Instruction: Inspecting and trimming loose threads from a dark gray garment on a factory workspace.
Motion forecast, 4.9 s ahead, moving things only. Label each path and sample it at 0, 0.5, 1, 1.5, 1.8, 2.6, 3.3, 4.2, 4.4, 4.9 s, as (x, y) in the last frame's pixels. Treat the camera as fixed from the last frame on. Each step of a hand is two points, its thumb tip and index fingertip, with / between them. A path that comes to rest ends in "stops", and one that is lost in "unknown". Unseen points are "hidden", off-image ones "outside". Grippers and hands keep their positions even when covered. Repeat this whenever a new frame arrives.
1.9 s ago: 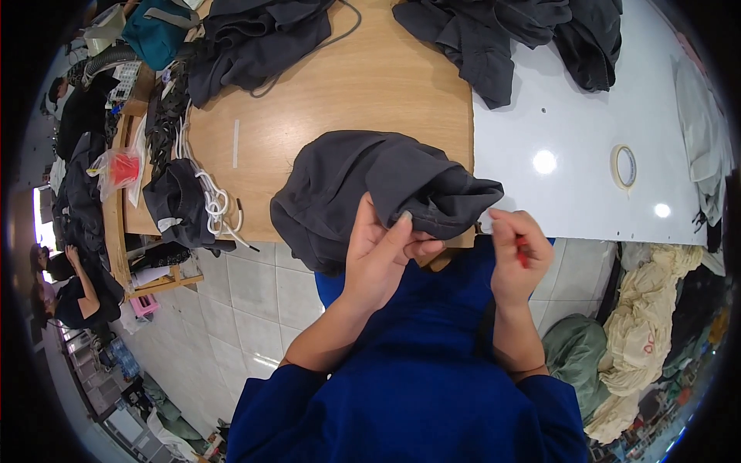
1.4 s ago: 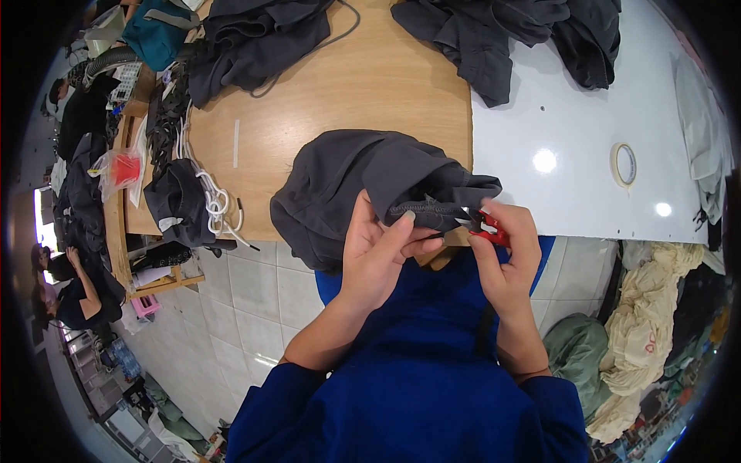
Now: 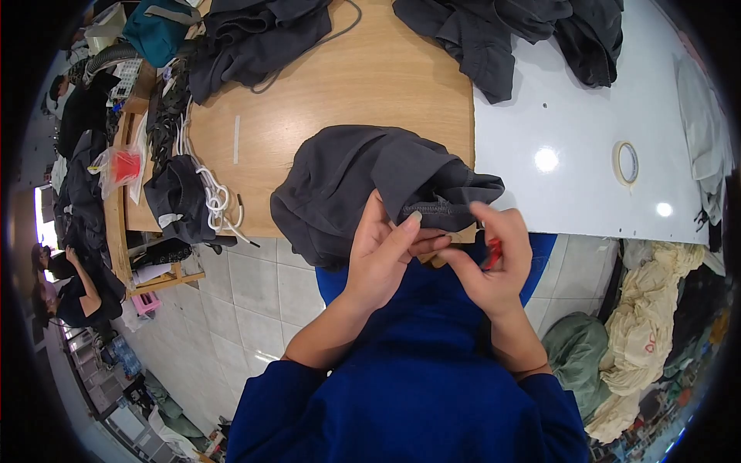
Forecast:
red thread snips: (493, 252) (458, 286) (464, 248) (531, 213) (554, 213) (484, 265) (486, 227) stops
left hand: (411, 217)/(412, 184) (383, 199)/(398, 193) (360, 192)/(379, 205) (422, 183)/(429, 180) (434, 173)/(444, 190) (409, 174)/(412, 181) (422, 189)/(424, 188) (428, 193)/(430, 194) stops
right hand: (451, 244)/(469, 209) (462, 283)/(460, 275) (450, 225)/(475, 231) (486, 212)/(511, 223) (531, 194)/(535, 199) (463, 281)/(463, 245) (476, 234)/(490, 200) (483, 236)/(494, 208) (476, 235)/(490, 205) (482, 241)/(497, 212)

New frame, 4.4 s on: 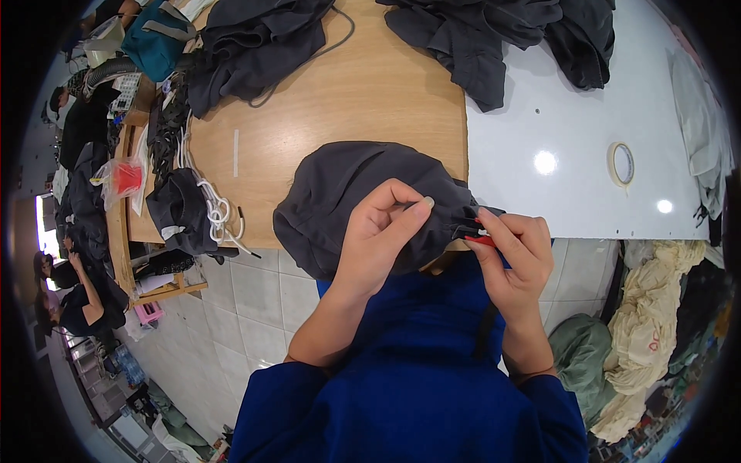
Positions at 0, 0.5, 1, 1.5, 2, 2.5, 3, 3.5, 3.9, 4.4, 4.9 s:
dark gray garment: (359, 197) (359, 198) (360, 198) (361, 198) (360, 199) (367, 200) (361, 195) (362, 192) (363, 192) (364, 193) (385, 202)
red thread snips: (477, 235) (479, 238) (472, 239) (470, 238) (481, 232) (495, 242) (499, 236) (510, 263) (472, 224) (481, 224) (525, 211)
left hand: (422, 204)/(425, 205) (420, 206)/(423, 207) (422, 205)/(425, 206) (422, 206)/(425, 207) (420, 206)/(421, 210) (431, 213)/(430, 218) (407, 192)/(407, 204) (404, 190)/(405, 199) (408, 193)/(408, 200) (407, 194)/(408, 203) (410, 275)/(418, 262)
right hand: (469, 244)/(480, 215) (475, 249)/(488, 220) (472, 249)/(478, 226) (468, 249)/(478, 224) (472, 240)/(488, 211) (462, 218)/(472, 209) (460, 229)/(480, 201) (476, 246)/(481, 231) (460, 232)/(480, 201) (462, 235)/(482, 207) (497, 210)/(495, 195)

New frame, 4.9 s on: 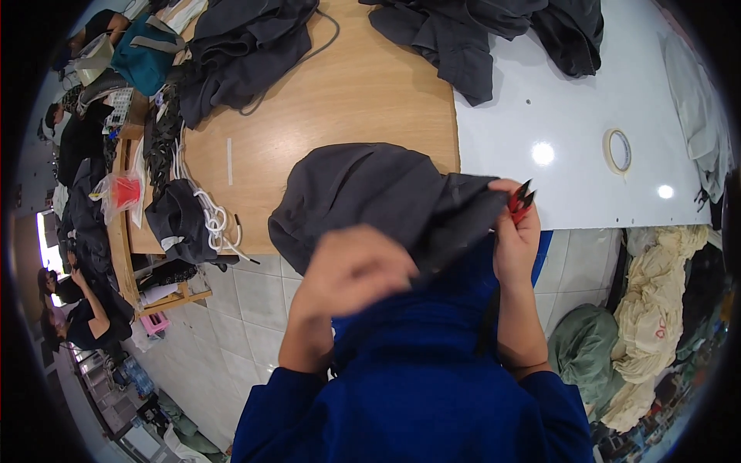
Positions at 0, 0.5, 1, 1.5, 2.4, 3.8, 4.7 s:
dark gray garment: (376, 203) (391, 215) (347, 124) (388, 181) (386, 182) (348, 184) (420, 176)
red thread snips: (520, 204) (508, 200) (603, 217) (546, 183) (490, 201) (403, 102) (587, 221)
left hand: (402, 275)/(410, 261) (314, 180)/(303, 174) (227, 174)/(218, 140) (315, 152)/(319, 143) (351, 179)/(335, 170) (258, 152)/(281, 144) (391, 179)/(390, 176)
right hand: (491, 205)/(488, 189) (481, 217)/(487, 176) (572, 235)/(570, 211) (530, 167)/(512, 158) (468, 193)/(478, 191) (387, 109)/(390, 105) (580, 191)/(573, 176)

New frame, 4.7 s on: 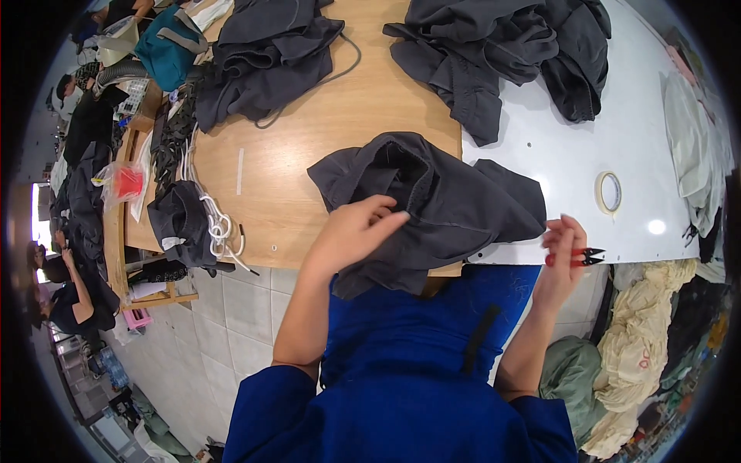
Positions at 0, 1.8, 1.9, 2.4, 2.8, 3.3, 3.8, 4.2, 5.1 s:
dark gray garment: (423, 208) (364, 204) (362, 201) (366, 209) (379, 215) (386, 208) stops
red thread snips: (573, 257) (471, 238) (473, 237) (478, 250) (503, 246) (505, 233) (456, 272) stops
left hand: (395, 209)/(394, 206) (374, 214)/(381, 212) (368, 216)/(374, 212) (410, 276)/(396, 279) (390, 266)/(387, 270) (355, 236)/(389, 228) (372, 238)/(397, 218) (376, 244)/(400, 221) (382, 247)/(407, 225)
right hand: (569, 230)/(563, 216) (440, 235)/(444, 229) (450, 226)/(449, 221) (448, 237)/(449, 231) (481, 233)/(473, 222) (490, 226)/(489, 205) (442, 281)/(457, 253) stops

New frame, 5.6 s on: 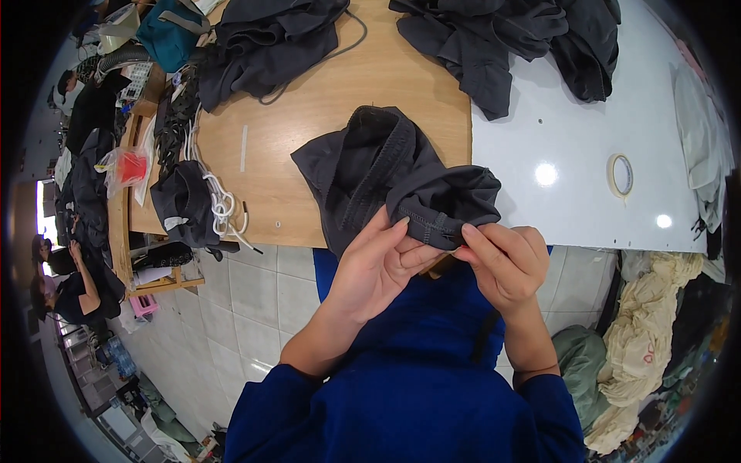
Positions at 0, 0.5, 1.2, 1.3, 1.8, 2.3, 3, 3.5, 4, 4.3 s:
red thread snips: (461, 242) (515, 231) (486, 245) (464, 268) (496, 245) (497, 238) (472, 234) (472, 236) (499, 247) (467, 297)
left hand: (389, 219)/(422, 203) (394, 221)/(406, 193) (445, 200)/(457, 202) (447, 192)/(460, 194) (414, 195)/(431, 180) (426, 212)/(422, 179) (438, 225)/(428, 184) (438, 224)/(428, 184) (438, 225)/(430, 189) (430, 221)/(425, 188)
right hand: (457, 254)/(469, 228) (496, 229)/(513, 203) (471, 232)/(471, 216) (466, 249)/(461, 232) (463, 251)/(488, 208) (482, 241)/(495, 216) (472, 239)/(481, 217) (471, 243)/(478, 220) (472, 244)/(488, 214) (453, 261)/(459, 249)

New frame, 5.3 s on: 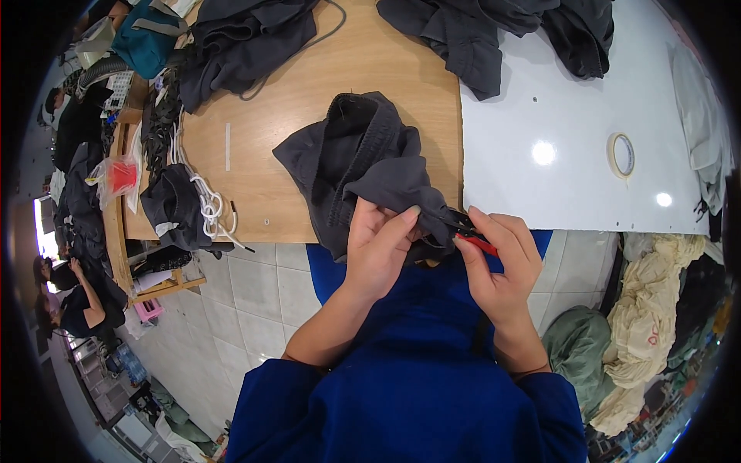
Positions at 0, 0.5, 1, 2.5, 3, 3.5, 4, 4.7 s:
red thread snips: (474, 236) (473, 237) (461, 232) (464, 282) (485, 231) (479, 232) (483, 235) (504, 237)
right hand: (460, 240)/(474, 213) (461, 239)/(474, 213) (462, 238)/(469, 216) (438, 271)/(447, 265) (466, 235)/(483, 211) (465, 236)/(479, 214) (466, 240)/(483, 215) (477, 240)/(501, 209)

